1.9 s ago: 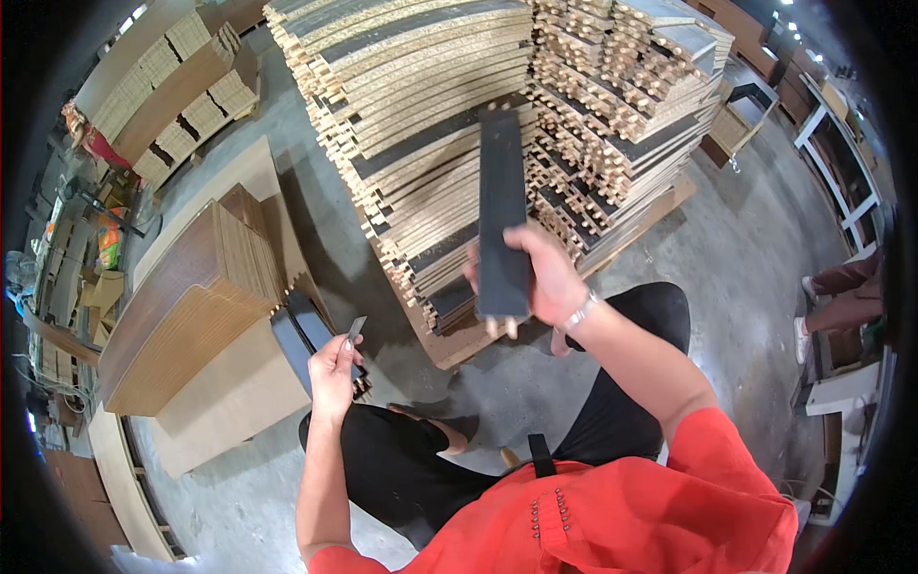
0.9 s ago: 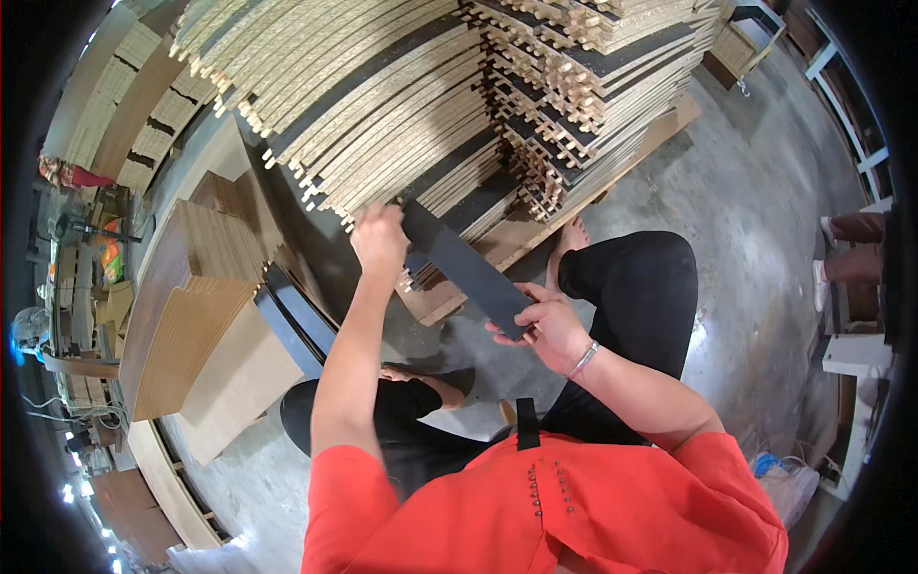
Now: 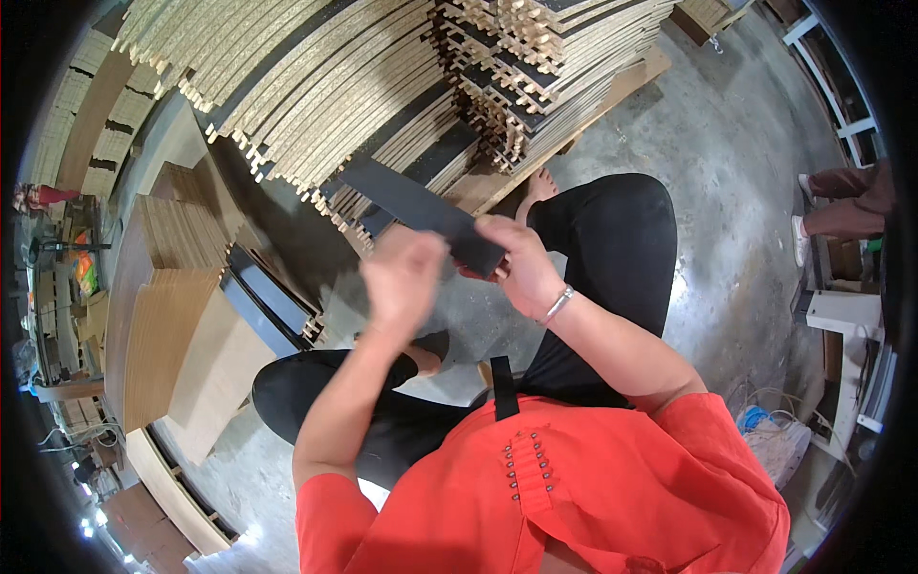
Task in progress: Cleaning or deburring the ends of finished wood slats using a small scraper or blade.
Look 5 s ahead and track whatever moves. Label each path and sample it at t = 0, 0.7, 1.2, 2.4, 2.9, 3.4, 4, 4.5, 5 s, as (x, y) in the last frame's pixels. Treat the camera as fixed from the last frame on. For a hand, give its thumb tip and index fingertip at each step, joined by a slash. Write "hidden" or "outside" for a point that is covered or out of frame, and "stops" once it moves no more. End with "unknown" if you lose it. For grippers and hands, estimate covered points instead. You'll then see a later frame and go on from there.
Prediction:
small metal scraper blade: hidden (444, 234) hidden (395, 180) (350, 231) (247, 281) (253, 314) (276, 282) (308, 288)
black wood slat with dowels: (420, 210) (408, 216) (423, 221) (429, 213) (402, 225) (273, 280) (255, 308) (250, 314) (250, 314)
left hand: (434, 254)/(434, 251) (441, 250)/(439, 243) (402, 200)/(402, 201) (382, 186)/(381, 183) (347, 242)/(351, 243) (250, 292)/(256, 294) (253, 323)/(253, 323) (272, 296)/(276, 297) (300, 300)/(298, 297)
right hand: (491, 227)/(470, 232) (480, 235)/(453, 259) (497, 228)/(463, 246) (492, 223)/(474, 214) (475, 254)/(458, 234) (433, 319)/(420, 314) (455, 299)/(450, 305) (294, 73)/(315, 92) (209, 20)/outside

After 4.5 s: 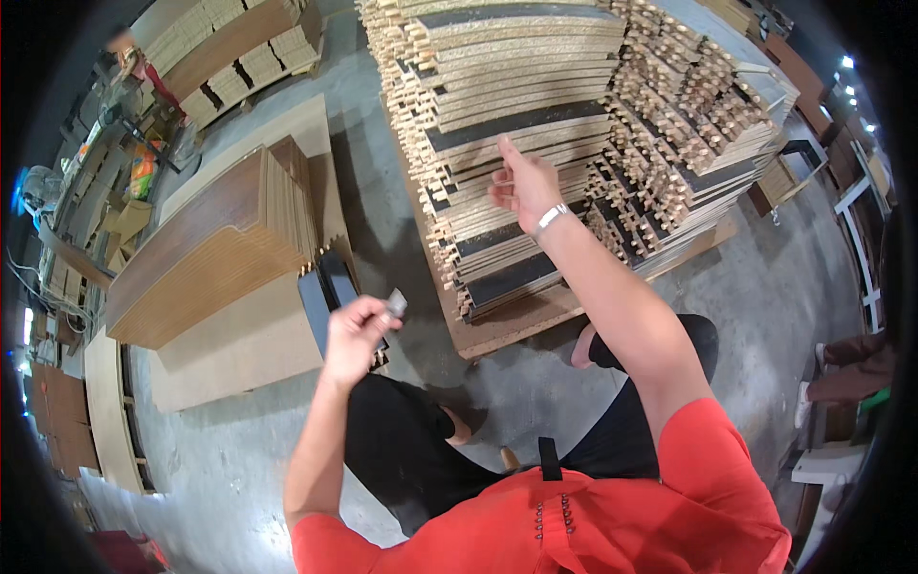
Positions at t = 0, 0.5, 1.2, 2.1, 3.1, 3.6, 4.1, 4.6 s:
small metal scraper blade: (394, 304) (421, 323) (417, 321) (411, 313) (436, 310) (495, 278) (539, 320) (584, 364)
black wood slat with dowels: (516, 13) (516, 13) (506, 25) (511, 40) (533, 310) (541, 311) (553, 307) (548, 304)
left hand: (385, 314)/(387, 316) (410, 330)/(408, 327) (407, 331)/(402, 328) (400, 323)/(398, 319) (426, 320)/(426, 323) (488, 287)/(491, 285) (537, 301)/(535, 303) (564, 356)/(563, 357)
right hand: (500, 147)/(505, 170) (470, 59)/(460, 20) (565, 47)/(534, 10) (564, 50)/(546, 16) (528, 334)/(532, 323) (583, 334)/(550, 336) (599, 337)/(572, 331) (612, 332)/(571, 328)

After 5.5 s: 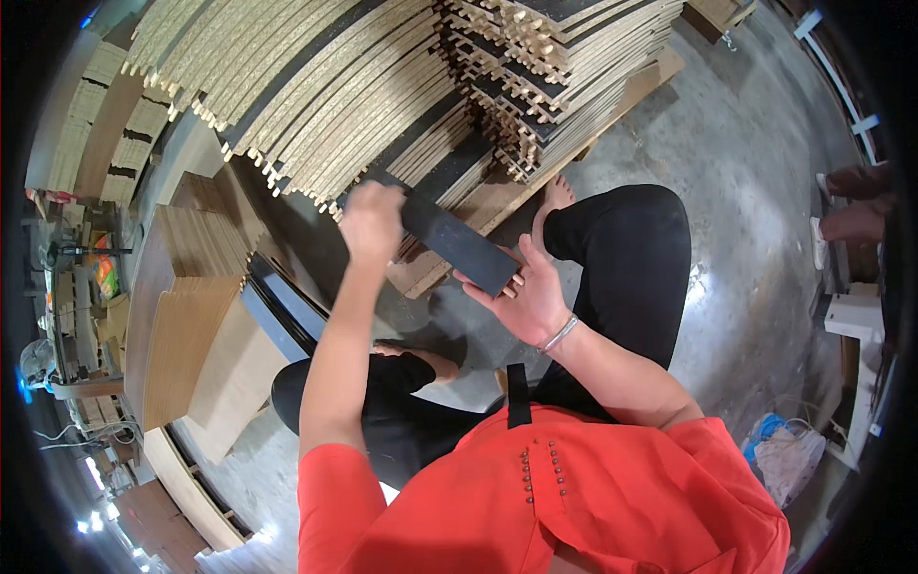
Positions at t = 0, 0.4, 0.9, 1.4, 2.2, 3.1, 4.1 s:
small metal scraper blade: hidden hidden (390, 234) (467, 246) hidden hidden (367, 161)
black wood slat with dowels: (442, 232) (439, 230) (428, 219) (436, 229) (445, 234) (441, 223) (435, 228)
left hand: (391, 199)/(390, 201) (418, 218)/(420, 219) (382, 238)/(381, 232) (445, 252)/(447, 245) (400, 195)/(401, 193) (475, 264)/(476, 263) (371, 172)/(368, 174)
right hand: (525, 235)/(483, 249) (519, 238)/(473, 254) (488, 268)/(476, 247) (482, 295)/(476, 256) (519, 235)/(474, 255) (543, 225)/(482, 246) (494, 259)/(478, 258)

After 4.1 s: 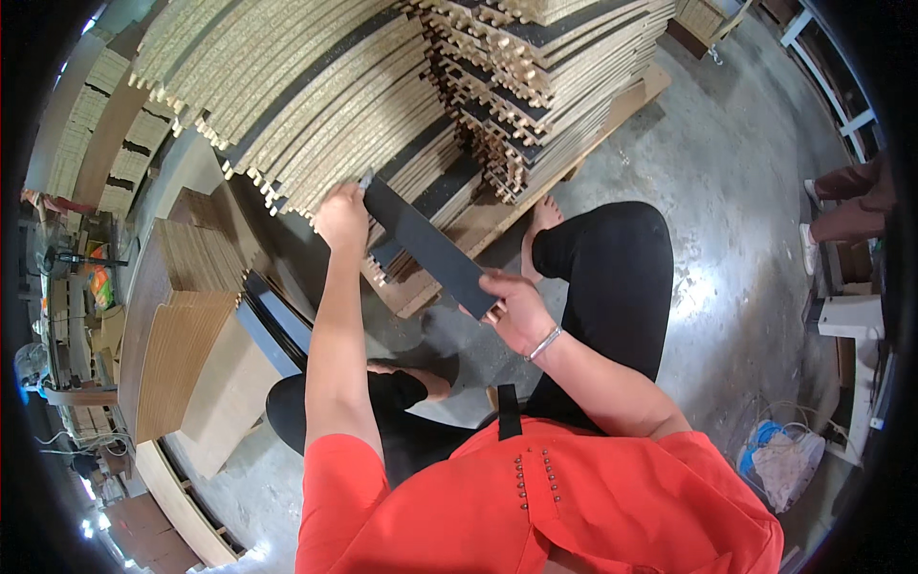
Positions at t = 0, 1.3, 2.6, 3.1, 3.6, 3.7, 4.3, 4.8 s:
small metal scraper blade: (364, 181) (242, 329) (262, 368) (328, 299) (328, 299) (333, 296) (328, 300) (323, 304)
black wood slat with dowels: (429, 247) (243, 333) (272, 370) (265, 362) stops
black wood slat with dowels: hidden hidden hidden (228, 17) (228, 17) outside outside (217, 63)
left hand: (368, 192)/(365, 194) (242, 338)/(243, 337) (256, 365)/(258, 365) (322, 313)/(321, 312) (320, 311)/(318, 309) (325, 308)/(322, 305) (323, 311)/(319, 308) (317, 317)/(315, 315)
right hand: (486, 277)/(471, 276) (470, 329)/(465, 327) (437, 278)/(437, 285) (269, 31)/(265, 12) (285, 5)/outside outside outside (343, 46)/outside

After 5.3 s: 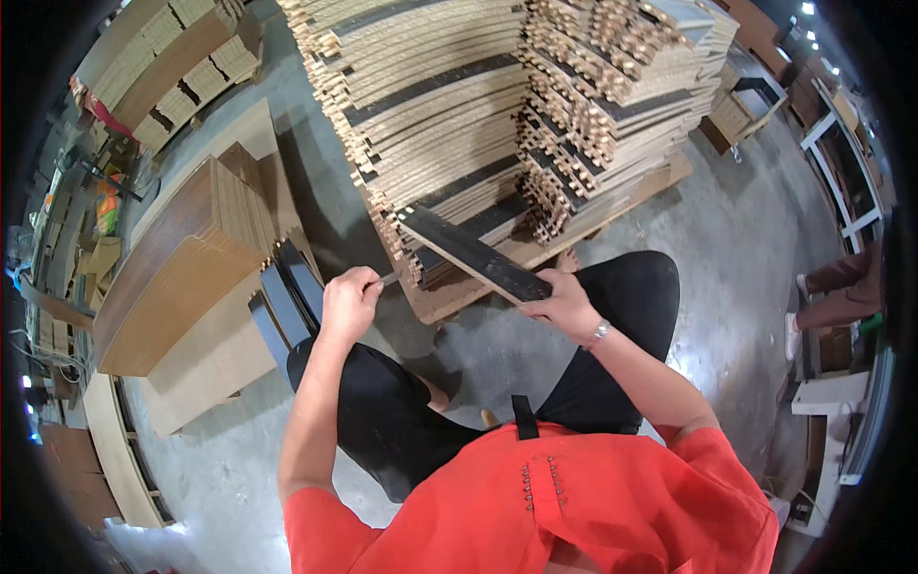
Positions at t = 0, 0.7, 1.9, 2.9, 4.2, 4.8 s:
small metal scraper blade: (387, 280) (422, 208) hidden hidden (456, 242) (531, 292)
left hand: (377, 288)/(375, 286) (416, 216)/(414, 214) (504, 300)/(506, 303) (504, 294)/(503, 296) (445, 253)/(441, 254) (508, 282)/(507, 283)
right hand: (520, 308)/(524, 290) (534, 273)/(507, 284) (548, 265)/(512, 281) (554, 264)/(514, 279) (513, 294)/(510, 267) (523, 312)/(509, 269)

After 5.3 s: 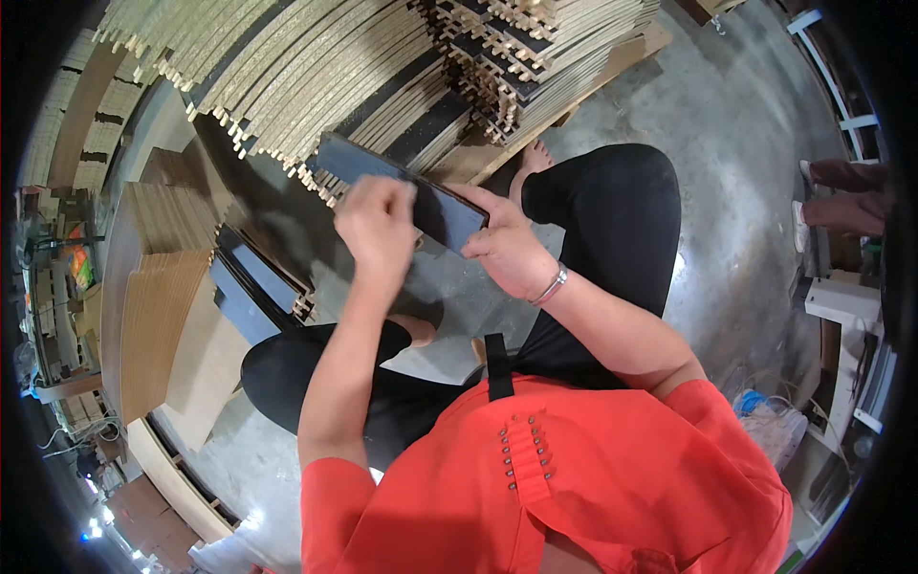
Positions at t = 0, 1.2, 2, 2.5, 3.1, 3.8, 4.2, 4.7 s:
small metal scraper blade: hidden (448, 211) (411, 200) (382, 192) (404, 220) (415, 218) (397, 210) (407, 231)
black wood slat with dowels: (406, 187) (398, 192) (407, 182) (418, 155) (441, 220) (449, 226) (447, 219) (444, 229)
left hand: (411, 199)/(410, 201) (428, 224)/(425, 222) (429, 220)/(429, 216) (381, 211)/(384, 204) (383, 232)/(389, 225) (397, 232)/(392, 225) (385, 226)/(383, 220) (413, 235)/(398, 239)
right hand: (467, 249)/(440, 192) (451, 234)/(442, 198) (447, 251)/(444, 175) (465, 225)/(473, 129) (452, 260)/(398, 182) (462, 261)/(405, 185) (456, 258)/(408, 176) (423, 265)/(405, 188)

